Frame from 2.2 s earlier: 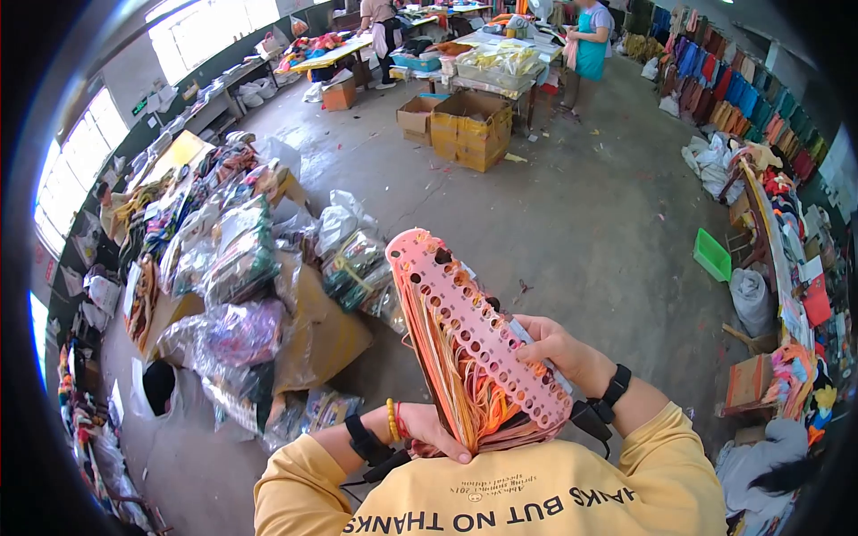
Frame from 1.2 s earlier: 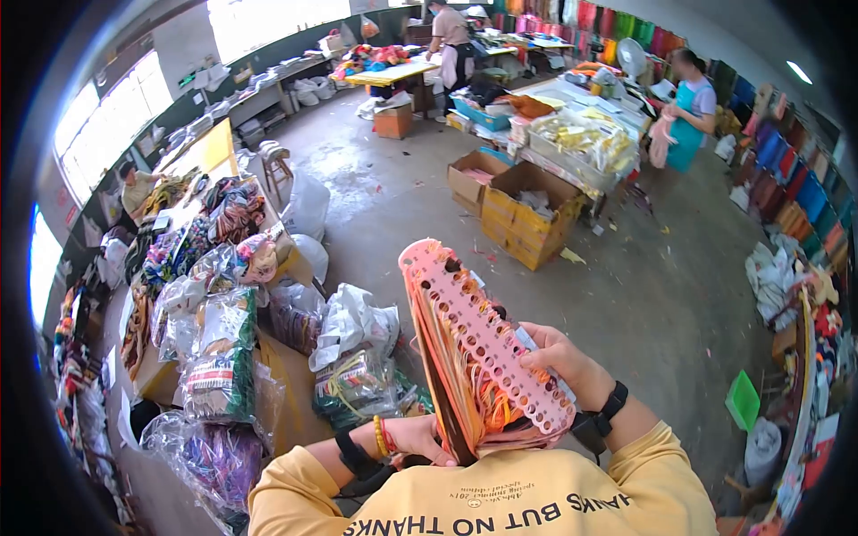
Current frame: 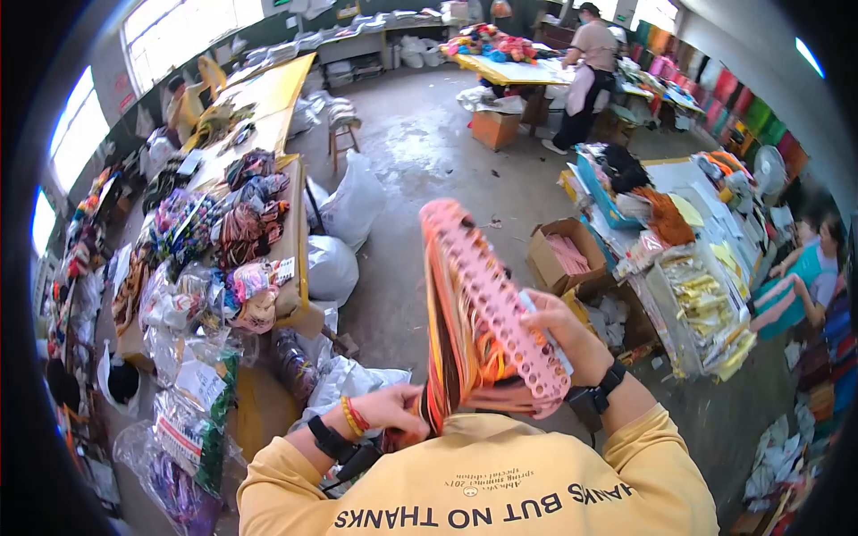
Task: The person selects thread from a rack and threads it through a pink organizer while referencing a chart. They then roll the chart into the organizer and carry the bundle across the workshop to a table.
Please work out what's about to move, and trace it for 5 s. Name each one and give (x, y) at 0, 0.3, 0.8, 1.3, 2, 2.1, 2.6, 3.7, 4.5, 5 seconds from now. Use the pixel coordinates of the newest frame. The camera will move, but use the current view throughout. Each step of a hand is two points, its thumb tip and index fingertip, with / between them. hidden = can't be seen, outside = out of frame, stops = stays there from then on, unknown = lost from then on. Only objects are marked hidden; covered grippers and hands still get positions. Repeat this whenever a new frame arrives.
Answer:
pink thread organizer with colored threads: (488, 319) (484, 202) (438, 168) (336, 132) (267, 126) (266, 127) (245, 149) (224, 151) (212, 196) (228, 194)
left hand: (427, 432)/(440, 416) (460, 285)/(448, 277) (442, 248)/(445, 251) (351, 193)/(366, 192) (293, 152)/(274, 151) (295, 147)/(271, 145) (301, 170)/(299, 177) (220, 166)/(209, 161) (218, 198)/(206, 203) (265, 175)/(253, 187)
right hand: (526, 318)/(504, 296) (512, 198)/(488, 188) (456, 148)/(429, 155) (349, 115)/(332, 126) (275, 112)/(262, 126) (271, 114)/(259, 130) (249, 130)/(233, 151) (233, 122)/(215, 148) (236, 180)/(222, 194) (242, 185)/(236, 188)

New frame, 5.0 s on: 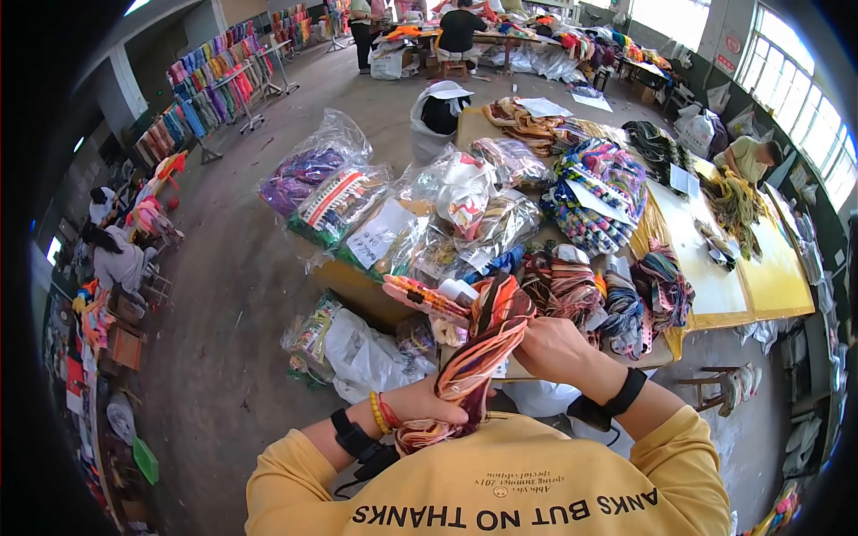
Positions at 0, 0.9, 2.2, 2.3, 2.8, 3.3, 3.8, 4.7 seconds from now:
pink thread organizer with colored threads: (485, 326) (494, 278) (528, 298) (526, 304) (511, 308) (518, 314) (506, 307) (486, 323)
left hand: (470, 417)/(490, 378) (445, 300)/(429, 247) (511, 367)/(512, 293) (496, 354)/(508, 300) (494, 328)/(478, 266) (498, 388)/(519, 305) (505, 356)/(494, 277) (470, 360)/(459, 311)
right hand: (516, 346)/(513, 334) (562, 322)/(542, 280) (548, 308)/(523, 279) (547, 309)/(523, 282) (541, 310)/(516, 289) (542, 310)/(513, 303) (538, 328)/(513, 309) (528, 357)/(506, 327)

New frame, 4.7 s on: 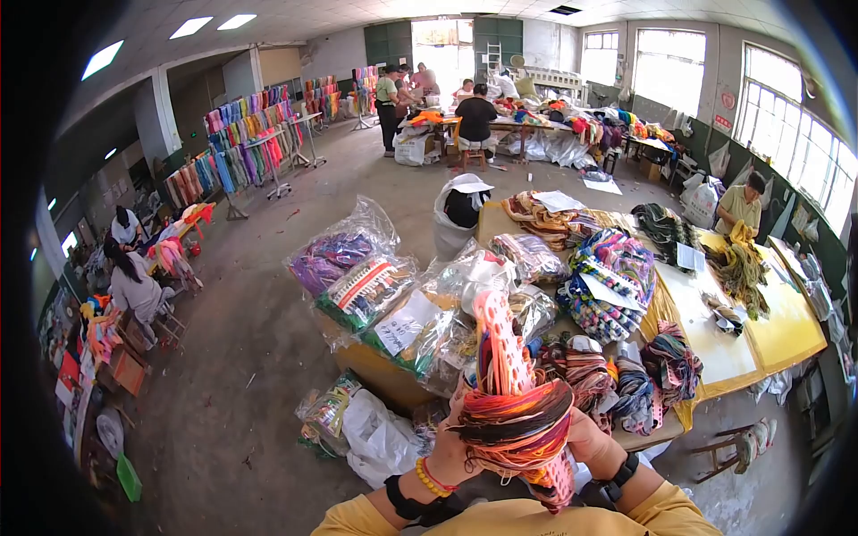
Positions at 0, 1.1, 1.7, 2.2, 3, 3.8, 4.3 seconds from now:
pink thread organizer with colored threads: (517, 409) (526, 409) (533, 425) (559, 388) (628, 370) (717, 395) hidden
left hand: (503, 437)/(493, 399) (508, 434)/(519, 399) (518, 441)/(533, 406) (543, 426)/(543, 398) (617, 376)/(612, 374) (729, 402)/(729, 402) unknown
right hand: (549, 435)/(530, 411) (550, 431)/(527, 417) (556, 443)/(533, 427) (566, 413)/(562, 398) (677, 487)/(678, 480) outside unknown

